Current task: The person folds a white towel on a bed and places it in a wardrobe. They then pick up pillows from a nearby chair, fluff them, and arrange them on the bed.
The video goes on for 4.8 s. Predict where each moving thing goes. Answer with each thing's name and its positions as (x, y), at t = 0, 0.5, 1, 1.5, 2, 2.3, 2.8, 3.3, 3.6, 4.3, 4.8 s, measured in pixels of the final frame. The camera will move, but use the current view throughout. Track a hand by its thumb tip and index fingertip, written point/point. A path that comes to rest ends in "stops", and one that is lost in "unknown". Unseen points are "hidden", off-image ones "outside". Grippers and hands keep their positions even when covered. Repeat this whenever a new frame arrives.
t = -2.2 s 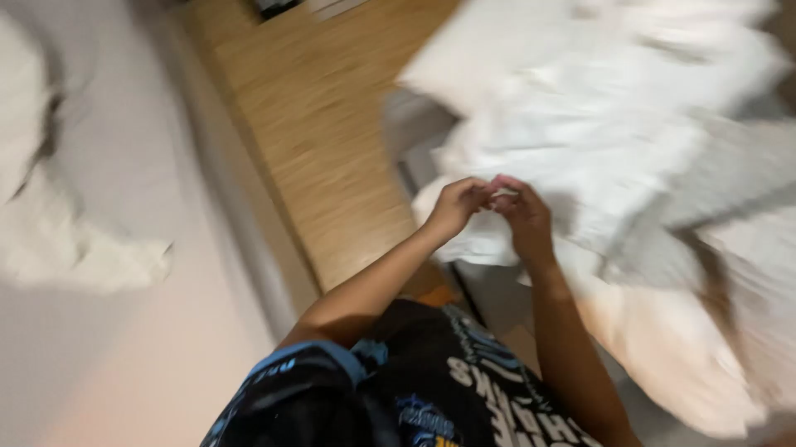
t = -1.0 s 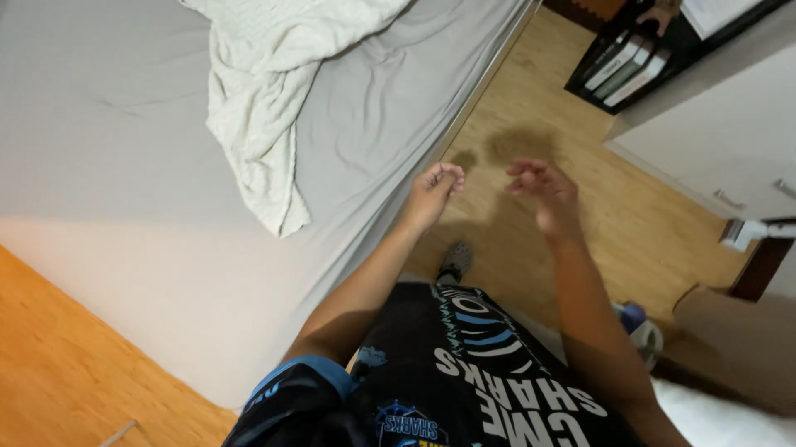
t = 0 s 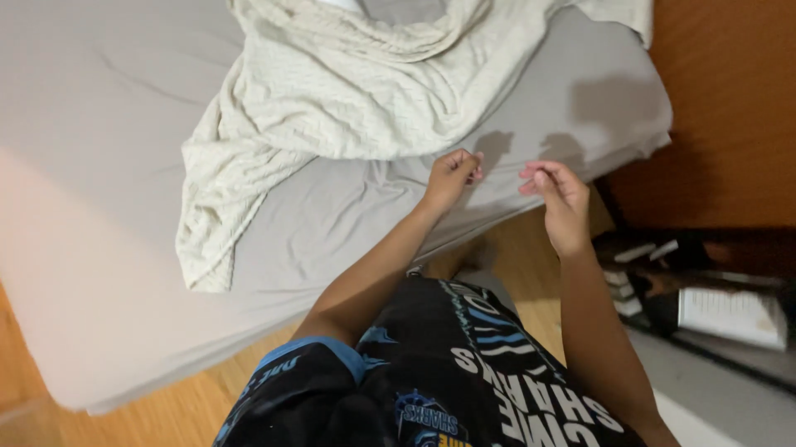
small white towel: (342, 5) (342, 5) (342, 5) (342, 5) outside outside outside (415, 77) (399, 121) (401, 314) outside
left hand: (480, 159)/(479, 170) (468, 95)/(472, 107) (411, 81)/(415, 87) (347, 61)/(351, 60) (329, 102)/(335, 101) (331, 84)/(336, 84) outside (463, 144)/(446, 151) (444, 203)/(427, 217) (406, 369)/(389, 368) outside
right hand: (541, 173)/(531, 166) (540, 65)/(529, 68) (451, 30)/(445, 34) (370, 18)/(367, 13) (343, 32)/(339, 26) outside outside (447, 85)/(472, 38) (426, 182)/(421, 177) (422, 313)/(406, 307) outside

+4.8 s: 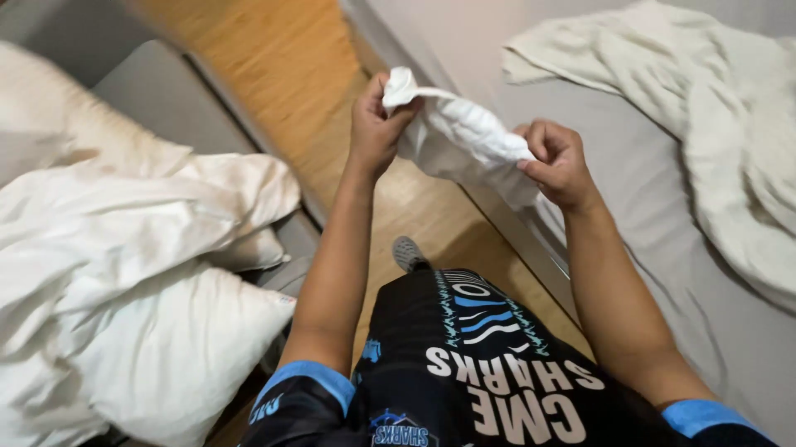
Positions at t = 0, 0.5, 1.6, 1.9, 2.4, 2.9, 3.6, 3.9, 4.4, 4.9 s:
small white towel: (463, 137) (334, 75) outside outside outside (384, 59) (506, 104) (539, 138) (608, 248) (637, 250)
left hand: (419, 101)/(400, 101) (201, 76)/(197, 70) outside outside outside outside outside/(422, 2) outside/(478, 12) (602, 72)/(584, 69) (717, 46)/(693, 58)
right hand: (517, 162)/(547, 160) (425, 29)/(414, 31) outside outside outside (450, 50)/(448, 52) (610, 131)/(600, 141) (639, 208)/(641, 218) (713, 355)/(712, 362) (706, 410)/(716, 413)

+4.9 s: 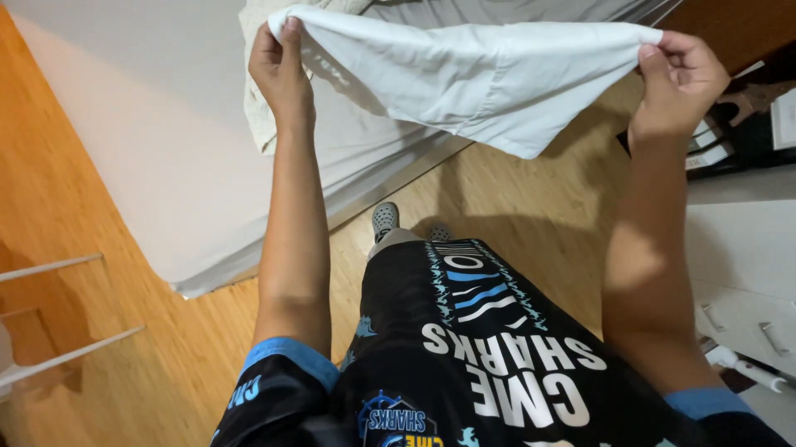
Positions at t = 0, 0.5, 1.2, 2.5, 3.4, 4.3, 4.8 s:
small white towel: (473, 81) (446, 48) (447, 49) (425, 54) (446, 63) (475, 80) (458, 91)
left hand: (289, 20)/(297, 37) outside/(281, 14) (382, 23)/(380, 25) (406, 11)/(415, 17) (371, 32)/(384, 39) (409, 37)/(415, 37) (449, 55)/(449, 53)
right hand: (646, 45)/(651, 37) (637, 4)/(639, 7) (519, 66)/(522, 64) (482, 66)/(497, 58) (511, 86)/(515, 76) (510, 103)/(508, 51) (465, 65)/(473, 63)

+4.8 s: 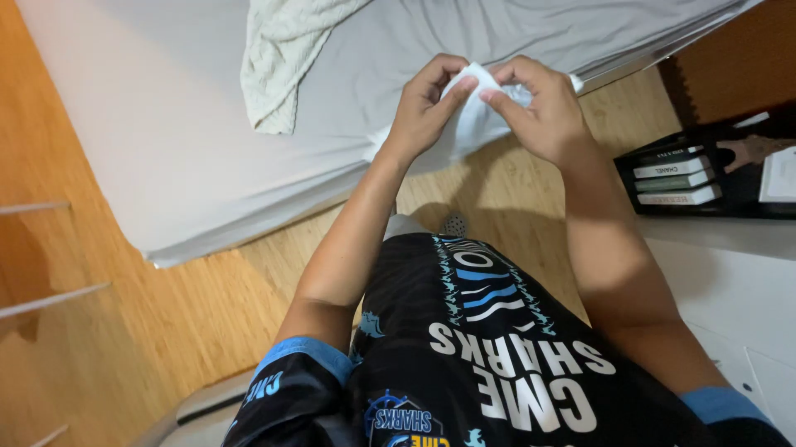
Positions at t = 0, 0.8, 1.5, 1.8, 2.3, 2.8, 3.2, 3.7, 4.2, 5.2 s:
small white towel: (473, 118) (501, 82) (396, 44) (376, 15) (390, 13) (401, 89) (391, 73) (341, 74) (273, 112) (392, 74)
left hand: (470, 80)/(470, 77) (421, 93)/(420, 91) (316, 35)/(315, 34) (275, 5)/(287, 2) (316, 39)/(322, 19) (383, 149)/(382, 139) (396, 119)/(365, 93) (335, 75)/(336, 68) (231, 123)/(235, 120) (382, 118)/(383, 123)
right hand: (485, 92)/(493, 91) (580, 5)/(579, 6) outside/(483, 9) outside outside (467, 83)/(460, 80) (437, 67)/(431, 63) (343, 86)/(338, 45) (309, 90)/(309, 86) (453, 84)/(448, 82)

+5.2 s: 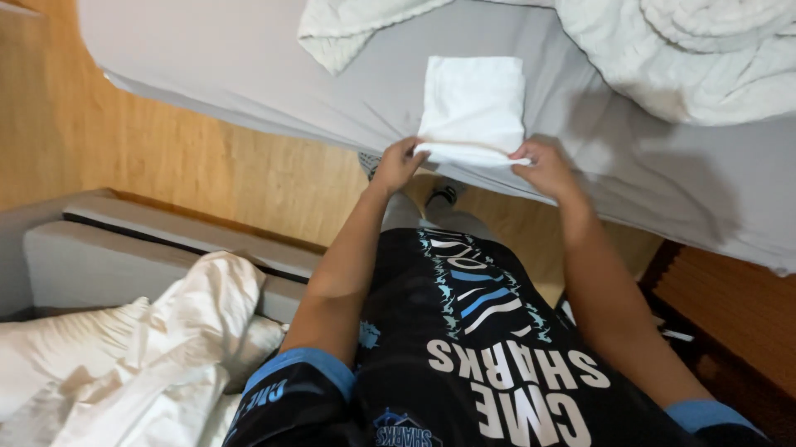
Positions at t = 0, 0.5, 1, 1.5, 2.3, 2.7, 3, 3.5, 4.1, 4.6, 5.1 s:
small white towel: (471, 112) (484, 94) (480, 94) (486, 98) (523, 238) (499, 402) outside outside outside outside outside
white wardrobe door: (547, 418) (547, 418) (547, 418) (547, 418) (547, 418) (547, 418) (547, 418) (547, 418) (547, 418) outside outside
left hand: (428, 150)/(426, 151) (438, 69)/(438, 74) (444, 105)/(432, 106) (468, 97)/(455, 104) (544, 202)/(564, 193) (505, 412)/(512, 417) outside outside outside outside outside
right hand: (514, 167)/(512, 160) (532, 76)/(547, 84) (523, 89)/(525, 65) (520, 96)/(524, 90) (537, 274)/(571, 257) (496, 398)/(531, 392) outside outside outside outside outside

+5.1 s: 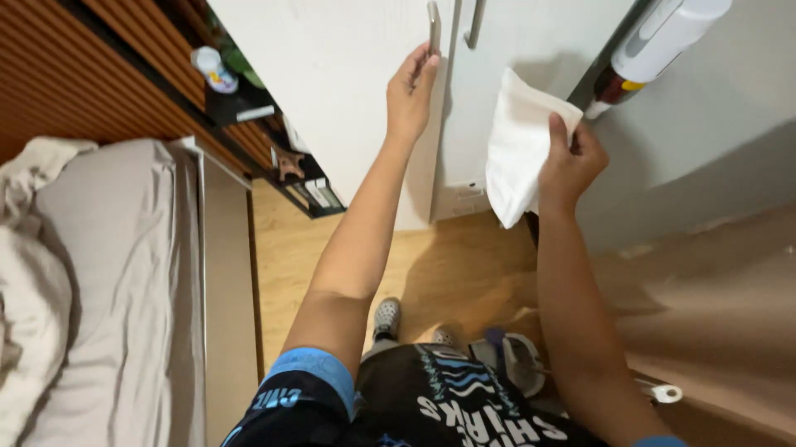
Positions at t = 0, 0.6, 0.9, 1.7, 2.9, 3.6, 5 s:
small white towel: (525, 144) (489, 185) (445, 244) (467, 236) (398, 185) (412, 146) (323, 57)
white wardrobe door: (348, 87) (353, 115) (342, 133) (339, 182) (199, 152) stops
left hand: (433, 61)/(429, 43) (418, 150)/(400, 127) (365, 200)/(346, 174) (446, 241)/(425, 190) (347, 182)/(340, 161) (369, 145)/(365, 137) (352, 135)/(343, 124)
right hand: (557, 115)/(555, 136) (506, 143)/(514, 148) (467, 187)/(476, 192) (480, 183)/(482, 184) (423, 154)/(423, 157) (438, 123)/(433, 124) (347, 134)/(347, 120)

